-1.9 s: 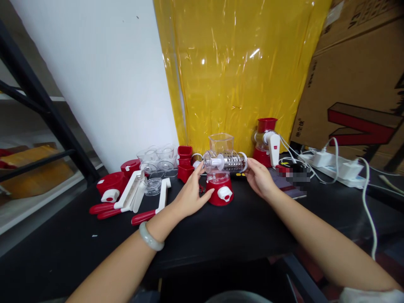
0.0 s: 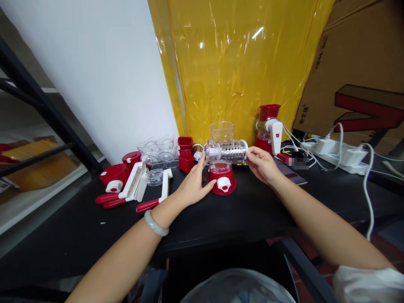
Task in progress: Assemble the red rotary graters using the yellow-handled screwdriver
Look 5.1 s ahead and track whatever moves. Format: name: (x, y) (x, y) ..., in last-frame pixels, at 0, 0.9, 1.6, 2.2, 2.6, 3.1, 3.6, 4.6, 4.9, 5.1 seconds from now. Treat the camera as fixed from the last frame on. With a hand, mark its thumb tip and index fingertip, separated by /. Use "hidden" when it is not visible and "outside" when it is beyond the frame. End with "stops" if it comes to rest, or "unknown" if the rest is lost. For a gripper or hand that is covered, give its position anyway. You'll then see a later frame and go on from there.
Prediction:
perforated steel grater drum: (230, 151) (231, 151) (231, 151) (231, 151) (228, 152) (226, 152) stops
left hand: (215, 181)/(204, 151) (215, 181)/(205, 151) (215, 181)/(205, 151) (215, 182)/(206, 151) (215, 182)/(205, 152) (206, 169)/(203, 153) (204, 165)/(202, 154) (204, 164)/(200, 156) (186, 153)/(183, 144) (171, 156)/(159, 158)
right hand: (246, 153)/(246, 156) (246, 152)/(246, 154) (246, 153)/(246, 157) (246, 154)/(245, 156) (243, 153)/(241, 157) (240, 155)/(237, 161) (241, 156)/(235, 161) (236, 161)/(235, 157) stops

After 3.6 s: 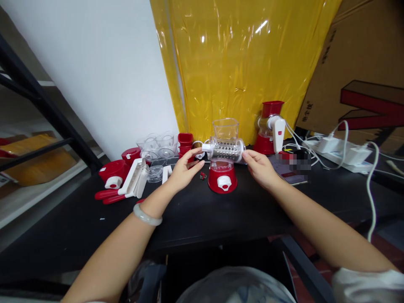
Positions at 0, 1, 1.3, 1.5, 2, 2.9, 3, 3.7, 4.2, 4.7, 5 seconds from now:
white crank with red grip: (166, 175) (166, 175) (166, 175) (166, 175) (172, 183) (195, 153) (195, 153) (197, 156) (197, 155) (198, 160) (197, 160)
left hand: (204, 162)/(203, 151) (204, 162)/(201, 153) (186, 149)/(183, 141) (171, 152)/(159, 155) (177, 183)/(174, 174) (192, 162)/(190, 151) (193, 162)/(191, 150) (198, 164)/(198, 142) stops
right hand: (242, 154)/(236, 158) (237, 158)/(236, 154) stops

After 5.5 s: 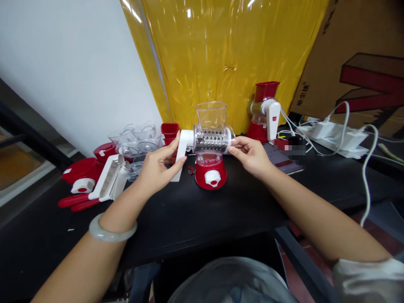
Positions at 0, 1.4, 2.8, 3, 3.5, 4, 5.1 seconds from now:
perforated steel grater drum: (211, 140) (227, 131) (218, 142) (217, 144) (217, 145) (222, 136) (253, 124)
white crank with red grip: (181, 156) (193, 160) (185, 169) (183, 162) (177, 165) (170, 177) (161, 192)
clear plastic grater housing: (211, 133) (226, 125) (214, 134) (214, 135) (217, 133) stops
red grater base with white knob: (210, 174) (223, 170) (216, 177) (212, 181) stops
left hand: (185, 160)/(181, 136) (153, 145)/(178, 149) (189, 166)/(186, 150) (196, 157)/(190, 141) (197, 147)/(188, 146) unknown
right hand: (225, 149)/(228, 148) (245, 132)/(245, 134) (237, 143)/(236, 142) (228, 151)/(225, 145) (225, 153)/(225, 150) (233, 145)/(235, 143) (258, 106)/(260, 114)

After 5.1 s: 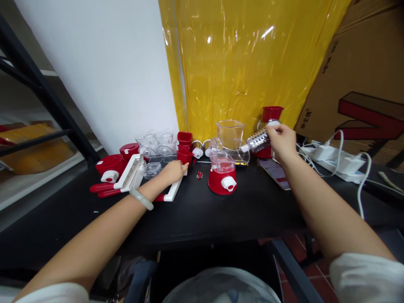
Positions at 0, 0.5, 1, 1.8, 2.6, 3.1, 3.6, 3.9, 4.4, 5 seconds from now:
perforated steel grater drum: (259, 140) hidden hidden hidden hidden hidden (234, 146) stops
clear plastic grater housing: (229, 146) (229, 146) (226, 143) (231, 147) (229, 145) (242, 135) (247, 120) (245, 118) (230, 118) (196, 118)
red grater base with white knob: (222, 181) (222, 181) (219, 178) (227, 178) (227, 179) (228, 175) (228, 171) (225, 166) (219, 168) (219, 168)
left hand: (189, 164)/(184, 171) (201, 167)/(202, 161) (217, 188)/(214, 169) (221, 183)/(218, 167) (216, 185)/(215, 167) (223, 172)/(224, 162) (223, 174)/(228, 162) (217, 166)/(223, 160) (211, 148)/(214, 143) (167, 130)/(169, 133)

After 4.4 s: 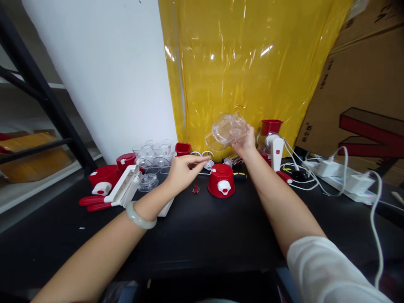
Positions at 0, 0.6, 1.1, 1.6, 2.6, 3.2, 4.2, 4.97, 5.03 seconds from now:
clear plastic grater housing: (227, 132) (197, 132) (188, 164) (195, 182) (187, 189) (186, 189) (194, 186) (201, 184) (201, 184)
left hand: (208, 162)/(210, 157) (163, 142)/(166, 145) (157, 139)/(160, 149) (181, 154)/(179, 162) (183, 158)/(180, 164) (181, 155)/(180, 163) (173, 159)/(177, 165) (181, 158)/(181, 157) (181, 162)/(181, 160)
right hand: (247, 122)/(238, 124) (220, 125)/(216, 124) (191, 191)/(205, 162) (187, 214)/(211, 167) (206, 189)/(195, 173) (191, 184)/(187, 175) (199, 188)/(194, 160) (233, 158)/(232, 157) (231, 164)/(230, 163)

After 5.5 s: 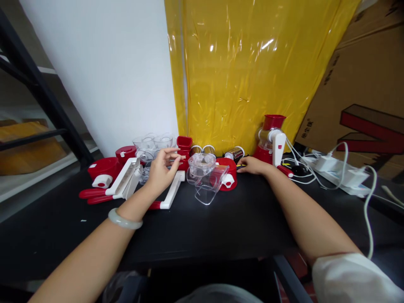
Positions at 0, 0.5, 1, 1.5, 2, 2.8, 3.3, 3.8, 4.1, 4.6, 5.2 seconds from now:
black and yellow screwdriver: (241, 167) (253, 132) (234, 123) (233, 125) (230, 125) (228, 126) (228, 126) (228, 126) (227, 126) (227, 127) (224, 127)
right hand: (237, 172)/(238, 167) (271, 117)/(275, 122) (262, 93)/(252, 111) (258, 95)/(251, 113) (256, 97)/(252, 113) (252, 98)/(249, 112) (253, 97)/(247, 113) (251, 98)/(248, 113) (250, 98)/(247, 113) (250, 98)/(247, 113) (242, 100)/(247, 111)

